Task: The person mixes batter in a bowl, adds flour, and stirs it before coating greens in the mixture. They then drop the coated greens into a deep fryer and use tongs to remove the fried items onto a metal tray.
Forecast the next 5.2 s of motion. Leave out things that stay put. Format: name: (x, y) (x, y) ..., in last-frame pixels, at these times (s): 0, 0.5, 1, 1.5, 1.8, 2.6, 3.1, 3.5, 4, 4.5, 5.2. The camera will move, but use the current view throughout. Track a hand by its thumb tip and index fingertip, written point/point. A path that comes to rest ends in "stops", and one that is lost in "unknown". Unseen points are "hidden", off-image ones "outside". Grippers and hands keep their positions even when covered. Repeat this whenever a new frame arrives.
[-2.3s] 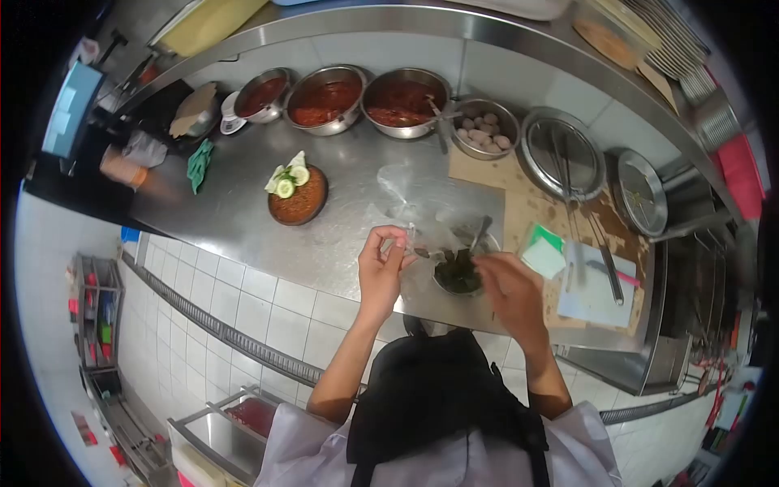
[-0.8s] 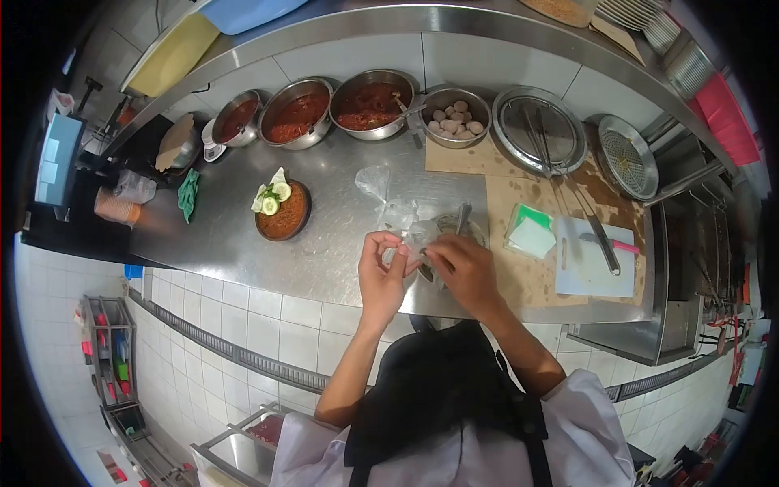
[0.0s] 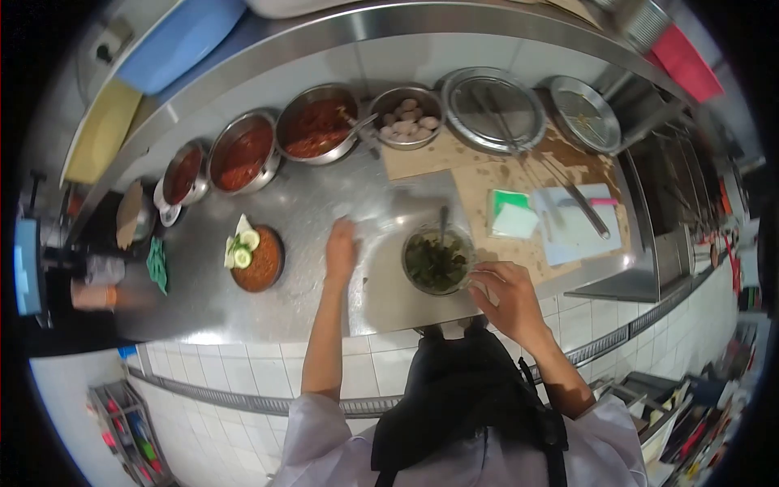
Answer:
metal tongs: hidden hidden hidden hidden hidden hidden hidden hidden (696, 203) (696, 212) (668, 228)
small clear plastic bag: (469, 280) (626, 351) (683, 385) (695, 413) hidden hidden hidden hidden hidden hidden hidden
crumpled clear plastic bag: (344, 219) (633, 349) (687, 386) (698, 412) hidden hidden hidden hidden hidden hidden hidden
left hand: (352, 243)/(348, 221) (625, 358)/(628, 346) (684, 389)/(691, 379) (673, 357)/(673, 349) (614, 349)/(611, 341) (535, 410)/(527, 404) (462, 378)/(455, 376) (448, 303)/(444, 299) (533, 312)/(529, 309) (543, 305)/(540, 306) (531, 309)/(528, 308)
right hand: (478, 290)/(476, 274) (607, 367)/(625, 352) (682, 383)/(683, 380) (694, 412)/(696, 414) (676, 397)/(684, 395) (623, 354)/(613, 333) (612, 181)/(604, 177) (697, 229)/(707, 221) (701, 216)/(705, 203) (702, 224)/(700, 219) (680, 246)/(678, 245)

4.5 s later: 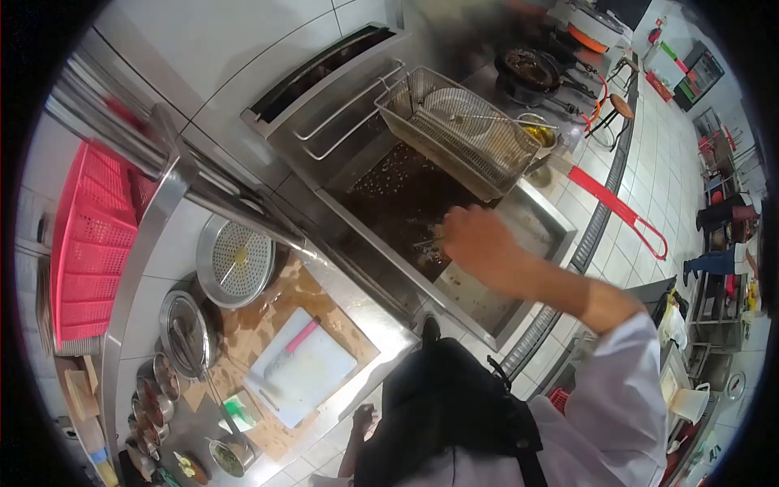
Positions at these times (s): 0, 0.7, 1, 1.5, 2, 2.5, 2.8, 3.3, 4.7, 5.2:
metal tongs: (431, 242) (454, 243) (490, 249) (539, 273) (529, 276) (505, 267) (524, 269) (551, 271) (214, 281) (237, 257)
golden fried piece: (431, 252) (422, 245) (453, 239) (495, 275) (491, 287) (464, 281) (481, 287) (532, 313) (184, 334) (184, 334)
left hand: (372, 407)/(374, 405) (363, 415)/(365, 412) (345, 416)/(347, 413) (383, 421)/(384, 417) (394, 440)/(394, 437) (410, 455)/(408, 452) (400, 446)/(400, 443) (393, 433)/(393, 429) (335, 458)/(338, 456) (243, 475)/(243, 472)
right hand: (463, 247)/(458, 237) (489, 256)/(487, 253) (520, 276)/(522, 268) (578, 304)/(568, 298) (565, 283)/(572, 291) (543, 275)/(547, 271) (562, 279)/(566, 275) (590, 272)/(600, 268) (203, 309)/(212, 293) (274, 324)/(252, 301)

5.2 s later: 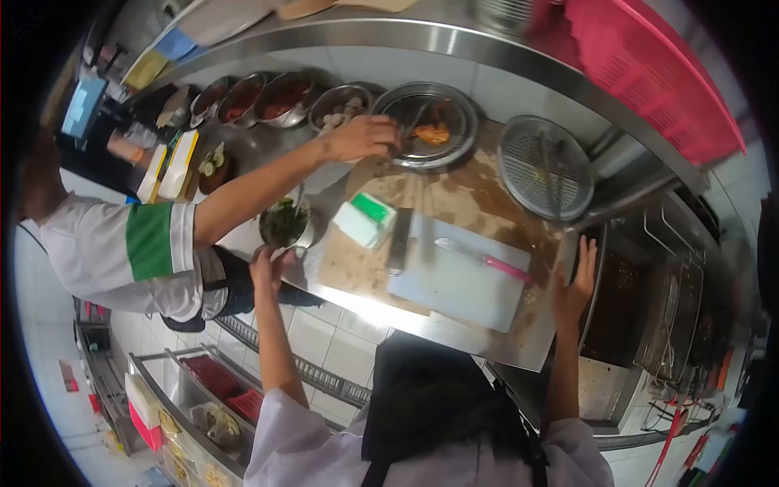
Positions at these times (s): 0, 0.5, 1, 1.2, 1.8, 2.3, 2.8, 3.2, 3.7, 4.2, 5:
steel mixing bowl of greens and batter: (286, 228) (293, 249) (433, 327) (460, 331) (472, 278) (473, 275) (477, 272) (479, 260) (486, 270) (490, 269) (493, 274)
metal fork: (298, 198) (368, 247) (447, 300) (476, 319) (479, 280) hidden hidden hidden hidden hidden hidden
left hand: (268, 247)/(269, 245) (274, 264)/(275, 264) (398, 336)/(394, 333) (424, 334)/(419, 329) (441, 283)/(436, 277) (440, 281)/(444, 261) (443, 284)/(444, 267) (450, 282)/(446, 255) (460, 284)/(456, 254) (464, 283)/(460, 252) (463, 282)/(462, 254)
right hand: (566, 264)/(584, 238) (563, 320)/(572, 300) (464, 302)/(470, 279) (489, 302)/(491, 293) (483, 275)/(484, 274) (472, 301)/(477, 304) (489, 276)/(492, 277) (480, 272)/(484, 276) (499, 274)/(498, 273) (491, 284)/(491, 283) (519, 281)/(521, 279)

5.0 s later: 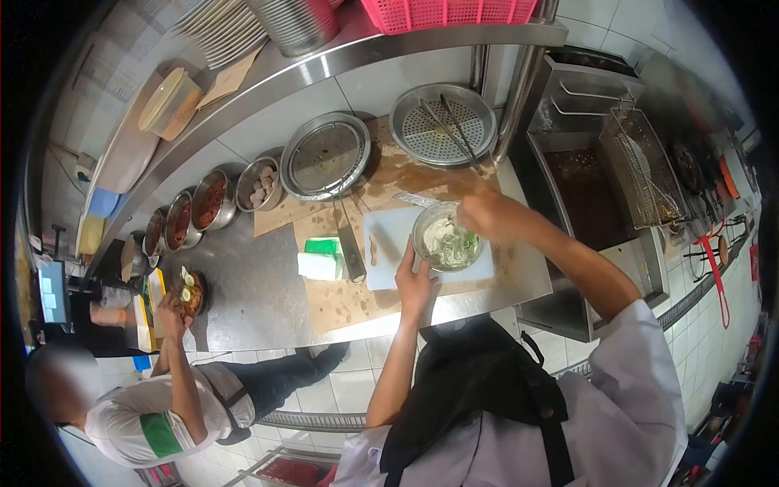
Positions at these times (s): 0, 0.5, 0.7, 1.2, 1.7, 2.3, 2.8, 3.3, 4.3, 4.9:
right hand: (462, 225)/(465, 222) (458, 241)/(460, 239) (467, 247)/(469, 244) (468, 252)/(473, 253) (475, 255)/(475, 256) (461, 239)/(464, 243) (484, 263)/(488, 261) (464, 237)/(465, 239) (472, 251)/(475, 253) (480, 247)/(481, 246)

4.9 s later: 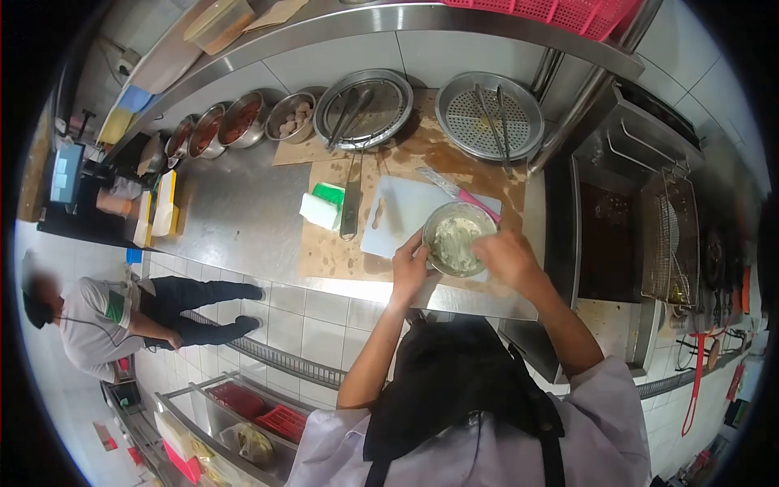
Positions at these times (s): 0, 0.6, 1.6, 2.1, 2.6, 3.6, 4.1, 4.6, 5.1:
steel mixing bowl of greens and batter: (460, 239) (458, 236) (457, 235) (427, 239) (471, 269) (519, 271) (580, 284) (575, 279) (583, 287)
metal fork: (479, 245) (494, 243) (515, 226) (516, 258) (513, 230) stops
left hand: (423, 249)/(427, 227) (419, 258)/(414, 244) (429, 246)/(421, 240) (395, 248)/(393, 242) (442, 281)/(433, 278) (486, 279)/(480, 272) (551, 285)/(547, 274) (549, 280)/(544, 272) (559, 287)/(555, 277)
right hand: (480, 248)/(481, 248) (516, 237)/(506, 238) (548, 246)/(538, 234) (518, 287)/(520, 278) (490, 282)/(490, 276) (616, 273)/(620, 266) (571, 274)/(571, 273) (623, 266)/(628, 256) (582, 274)/(581, 269)

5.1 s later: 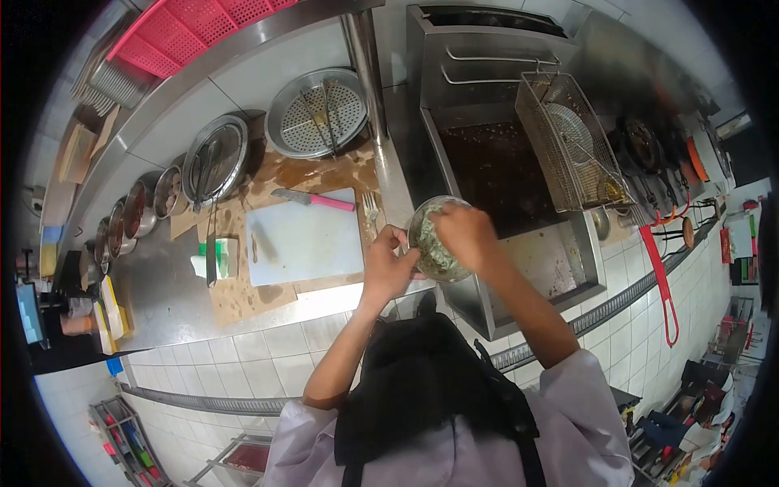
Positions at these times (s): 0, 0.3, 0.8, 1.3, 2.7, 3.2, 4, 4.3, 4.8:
steel mixing bowl of greens and batter: (446, 239) (445, 238) (428, 237) (445, 237) (450, 233) (433, 242) (452, 234) stops
batter-coated leaf: hidden hidden (496, 204) (484, 190) hidden hidden hidden hidden hidden
batter-coated leaf: hidden hidden hidden hidden (476, 216) (483, 217) (518, 198) stops
right hand: (444, 226)/(443, 220) (449, 223)/(450, 222) (506, 209)/(504, 203) (454, 255)/(457, 249) (491, 221)/(498, 218) (495, 204)/(499, 202) (445, 237)/(441, 232) (438, 237)/(433, 228) (447, 233)/(446, 226)

